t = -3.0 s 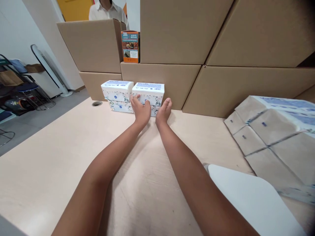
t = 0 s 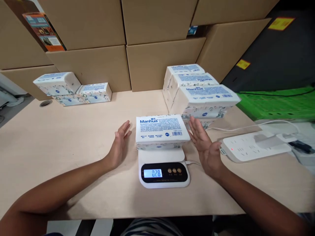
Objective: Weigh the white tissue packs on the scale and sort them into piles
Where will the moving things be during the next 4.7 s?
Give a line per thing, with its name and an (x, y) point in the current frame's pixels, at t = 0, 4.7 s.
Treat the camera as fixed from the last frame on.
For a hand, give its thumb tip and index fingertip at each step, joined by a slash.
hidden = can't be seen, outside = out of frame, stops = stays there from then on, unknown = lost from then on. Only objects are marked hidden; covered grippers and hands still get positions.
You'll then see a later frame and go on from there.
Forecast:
left hand: (114, 130)/(129, 120) (115, 106)/(109, 101)
right hand: (221, 143)/(195, 116) (211, 3)/outside

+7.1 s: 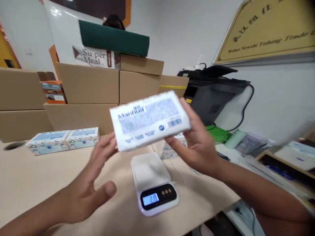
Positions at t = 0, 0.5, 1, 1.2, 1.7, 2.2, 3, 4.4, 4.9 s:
white Manhua tissue pack: (150, 120) (154, 162) (152, 161) (153, 160) (154, 159) (153, 160) (154, 160) (240, 102) (193, 131)
left hand: (112, 179)/(116, 138) (138, 182)/(134, 161) (137, 186)/(132, 164) (138, 185)/(133, 162) (137, 184)/(133, 162) unknown
right hand: (163, 140)/(175, 101) (165, 173)/(166, 154) (165, 173)/(163, 157) (165, 172)/(164, 155) (167, 171)/(167, 154) (168, 170)/(166, 156) (169, 170)/(167, 157) (256, 102)/(241, 103) (197, 124)/(194, 127)

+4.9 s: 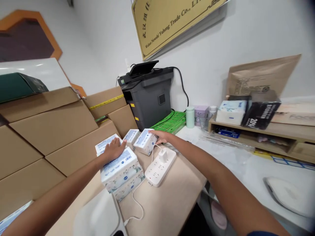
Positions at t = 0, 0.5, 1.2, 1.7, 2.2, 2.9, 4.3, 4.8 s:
white Manhua tissue pack: (145, 142) (141, 146) (137, 147) (146, 147) (147, 147) (121, 168) stops
white Manhua tissue pack: (16, 216) (16, 216) (16, 216) (16, 216) (16, 216) (16, 216) outside outside
left hand: (126, 140)/(119, 138) (125, 141)/(119, 139) (125, 142)/(119, 139) (127, 142)/(122, 140) (128, 144)/(123, 142) outside outside unknown
right hand: (148, 132)/(148, 135) (137, 132)/(138, 130) (134, 131)/(137, 131) (141, 135)/(144, 135) (138, 138)/(141, 138) outside (53, 207)/(78, 193) (56, 206)/(78, 192)

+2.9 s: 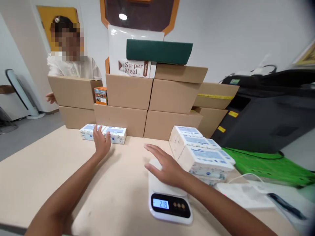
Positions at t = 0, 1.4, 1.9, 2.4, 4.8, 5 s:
white Manhua tissue pack: (116, 135) (119, 137) (119, 137) (120, 136) (173, 170) (173, 170)
left hand: (109, 132)/(103, 126) (106, 136)/(110, 138) unknown
right hand: (145, 166)/(141, 147) (136, 134)/(144, 138) (137, 135)/(145, 137) (129, 131)/(132, 131) (189, 184)/(188, 175) (189, 184)/(187, 176)

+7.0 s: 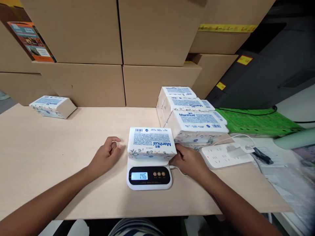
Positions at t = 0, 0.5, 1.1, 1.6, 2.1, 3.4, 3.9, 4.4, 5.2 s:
white Manhua tissue pack: (152, 144) (152, 144) (152, 144) (152, 144) (152, 144) (155, 143) (157, 152) (166, 164) (218, 90)
left hand: (121, 145)/(120, 142) (120, 152)/(114, 154) (119, 153)/(114, 155) (115, 153)/(114, 157) (117, 153)/(115, 156) (121, 151)/(125, 153) (120, 146)/(116, 157) (123, 150)/(119, 162) (119, 123)/(110, 129)

